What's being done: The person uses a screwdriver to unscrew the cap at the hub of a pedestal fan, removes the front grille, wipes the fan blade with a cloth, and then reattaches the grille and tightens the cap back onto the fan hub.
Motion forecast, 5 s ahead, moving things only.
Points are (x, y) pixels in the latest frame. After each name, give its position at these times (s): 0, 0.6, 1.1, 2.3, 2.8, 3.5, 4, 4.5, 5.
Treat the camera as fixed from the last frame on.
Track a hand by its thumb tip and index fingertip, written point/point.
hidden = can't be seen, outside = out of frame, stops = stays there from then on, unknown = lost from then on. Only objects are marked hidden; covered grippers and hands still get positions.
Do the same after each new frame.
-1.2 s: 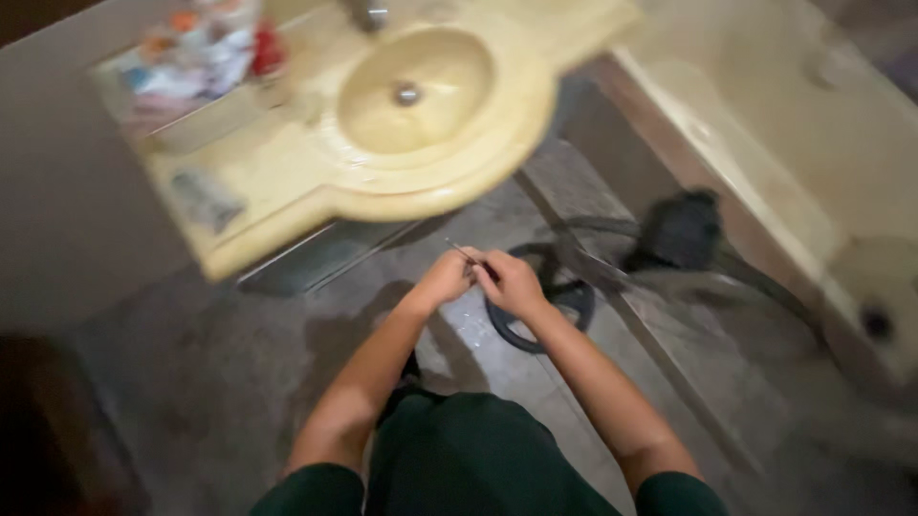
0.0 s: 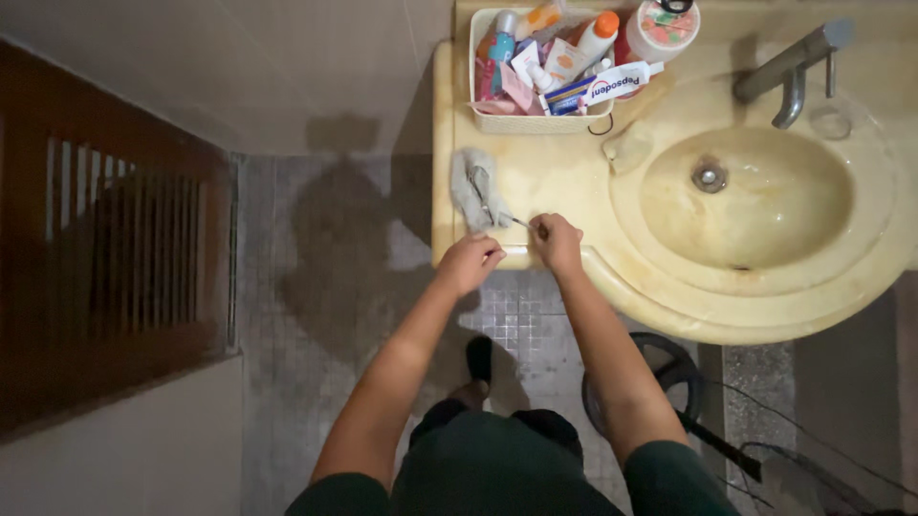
yellow-handled screwdriver: (532, 228) (640, 279) (751, 431) outside outside outside outside outside outside
left hand: (503, 253)/(497, 253) (622, 287)/(618, 279) (737, 420)/(747, 414) outside outside outside outside outside outside
right hand: (531, 226)/(531, 220) (617, 279)/(618, 277) (728, 430)/(734, 438) outside outside outside outside outside outside

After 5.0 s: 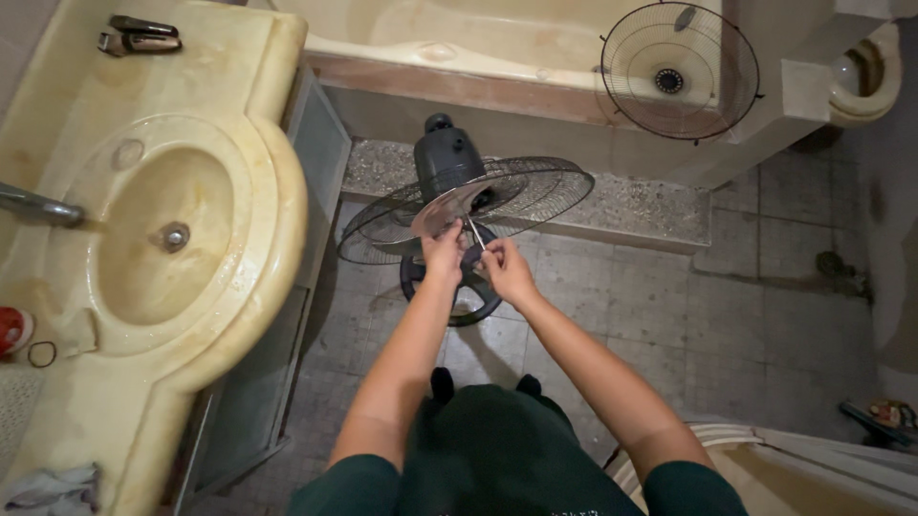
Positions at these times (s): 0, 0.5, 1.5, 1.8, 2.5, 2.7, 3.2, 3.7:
left hand: (460, 213)/(447, 209) (467, 211)/(464, 206) (471, 216)/(473, 203) (469, 219)/(471, 208) (468, 221)/(470, 210) (464, 220)/(463, 210) (469, 218)/(467, 205) (464, 224)/(466, 215)
right hand: (479, 248)/(483, 244) (493, 241)/(494, 252) (501, 235)/(492, 250) (499, 243)/(489, 259) (498, 237)/(488, 254) (494, 235)/(483, 258) (485, 254)/(493, 261) (491, 247)/(478, 258)

